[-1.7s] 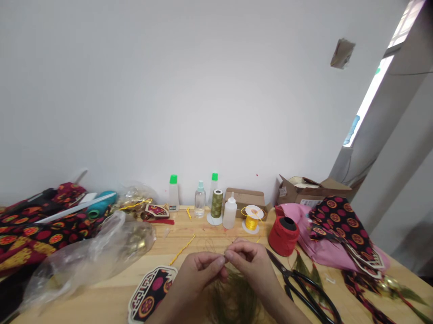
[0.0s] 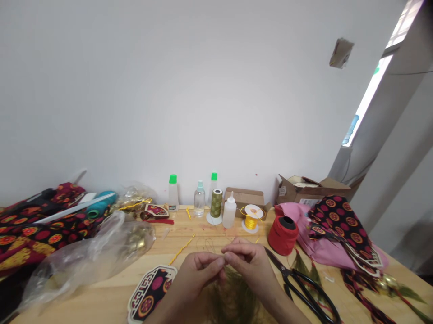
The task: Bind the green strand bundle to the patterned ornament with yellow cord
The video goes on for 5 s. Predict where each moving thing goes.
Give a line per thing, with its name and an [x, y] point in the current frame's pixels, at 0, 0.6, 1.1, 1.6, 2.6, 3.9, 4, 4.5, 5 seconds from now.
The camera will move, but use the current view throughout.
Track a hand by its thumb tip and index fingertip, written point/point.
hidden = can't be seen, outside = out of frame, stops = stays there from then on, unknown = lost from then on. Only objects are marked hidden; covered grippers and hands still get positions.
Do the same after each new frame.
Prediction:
thin bundle of green thread strands: [224, 259] [224, 259] [223, 259] [217, 252] [187, 243] stops
left hand: [225, 260]/[227, 279] [226, 260]/[228, 276] [224, 257]/[222, 277] [220, 250]/[224, 251] [179, 230]/[180, 226] [182, 231]/[183, 228] stops
right hand: [225, 255]/[222, 253] [225, 254]/[222, 260] [224, 255]/[223, 263] [226, 248]/[218, 255] [236, 242]/[233, 249] [228, 278]/[226, 277] [233, 267]/[231, 269] [230, 280]/[229, 278] [232, 256]/[232, 255]

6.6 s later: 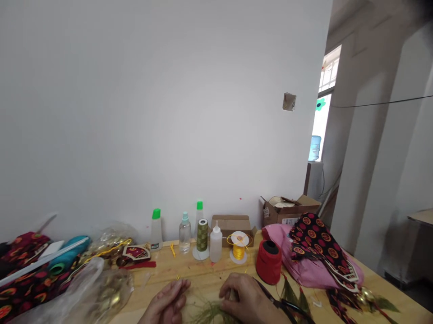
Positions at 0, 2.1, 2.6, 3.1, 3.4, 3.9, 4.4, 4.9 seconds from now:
thin bundle of green thread strands: hidden [175, 289] [185, 299] [186, 305] [187, 305] [197, 304] stops
right hand: [226, 305]/[223, 299] [230, 277]/[226, 283] [219, 307]/[217, 308] [217, 291]/[215, 295] [211, 298]/[213, 297] [211, 290]/[214, 284] [204, 302]/[207, 295] [197, 312]/[199, 299]

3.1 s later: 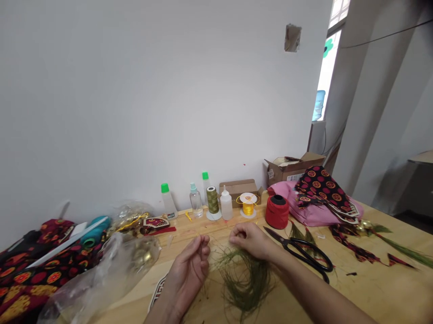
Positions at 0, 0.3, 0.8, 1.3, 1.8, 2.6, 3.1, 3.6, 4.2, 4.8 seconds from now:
thin bundle of green thread strands: [206, 252] [207, 252] [216, 250] [213, 248] [213, 250] [216, 251] [210, 249] [207, 252] [221, 254] [222, 254]
left hand: [200, 241]/[202, 236] [204, 241]/[204, 238] [212, 244]/[215, 240] [210, 242]/[210, 237] [213, 243]/[214, 240] [217, 242]/[219, 241] [199, 235]/[198, 231] [209, 239]/[208, 239] [222, 249]/[223, 254] [220, 249]/[224, 251]
right hand: [232, 239]/[231, 242] [228, 244]/[229, 243] [226, 238]/[229, 234] [222, 247]/[224, 243] [217, 255]/[217, 246] [217, 250]/[218, 255] [219, 256]/[219, 258] [230, 229]/[227, 227] [220, 243]/[220, 246] [221, 241]/[223, 247]

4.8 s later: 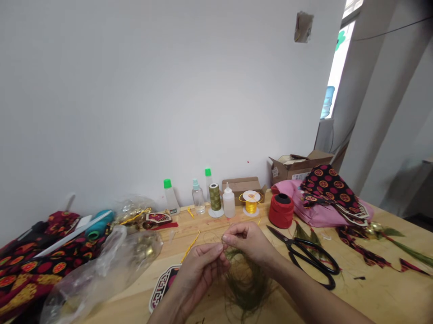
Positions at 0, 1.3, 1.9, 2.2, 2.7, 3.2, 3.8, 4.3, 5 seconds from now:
thin bundle of green thread strands: [223, 252] [224, 251] [223, 250] [223, 250] [223, 250] [223, 252] [228, 256] [228, 253] [201, 247]
left hand: [222, 246]/[226, 249] [222, 247]/[225, 253] [221, 245]/[224, 248] [221, 245]/[222, 251] [221, 246]/[222, 257] [223, 248]/[222, 260] [229, 259]/[233, 274] [232, 249]/[236, 258] [192, 232]/[195, 226]
right hand: [223, 238]/[224, 245] [223, 235]/[221, 243] [225, 232]/[223, 241] [222, 241]/[221, 243] [222, 244]/[223, 246] [223, 248]/[222, 248] [233, 226]/[236, 232] [226, 241]/[226, 247] [239, 229]/[237, 232]

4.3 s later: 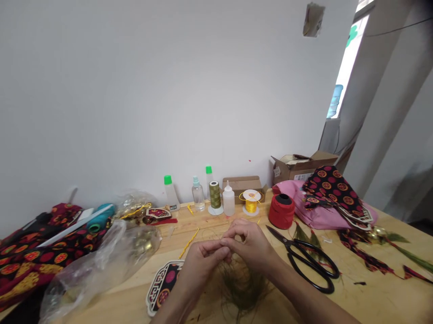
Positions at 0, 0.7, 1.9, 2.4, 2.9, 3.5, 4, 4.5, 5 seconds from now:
thin bundle of green thread strands: [225, 252] [198, 244] [205, 244] [219, 247] [217, 243] [221, 246] [221, 247] [221, 245] [217, 241]
left hand: [229, 248]/[233, 257] [190, 229]/[193, 223] [208, 234]/[209, 226] [222, 242]/[225, 245] [216, 240]/[218, 238] [222, 244]/[224, 241] [223, 244]/[226, 243] [221, 242]/[227, 240] [216, 236]/[221, 231]
right hand: [224, 240]/[223, 246] [237, 228]/[235, 231] [243, 222]/[241, 225] [231, 221]/[231, 224] [221, 235]/[220, 232] [228, 241]/[223, 241] [227, 244]/[222, 242] [223, 238]/[223, 241] [218, 232]/[216, 236]

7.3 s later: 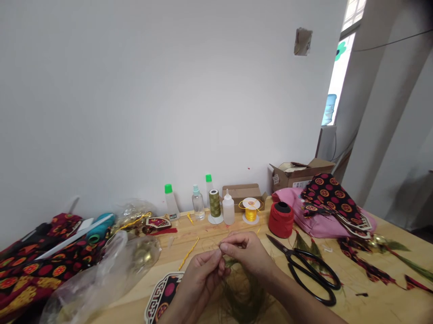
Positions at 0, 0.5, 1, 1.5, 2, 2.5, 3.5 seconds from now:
left hand: [222, 250]/[224, 268] [221, 253]/[221, 271] [223, 253]/[221, 272] [222, 254]/[216, 275] [226, 251]/[221, 273] [223, 249]/[229, 261] [214, 246]/[216, 242]
right hand: [220, 247]/[220, 252] [221, 247]/[220, 250] [222, 252]/[218, 251] [223, 253]/[220, 253] [222, 246]/[226, 251] [223, 244]/[220, 240] [219, 243]/[219, 269]

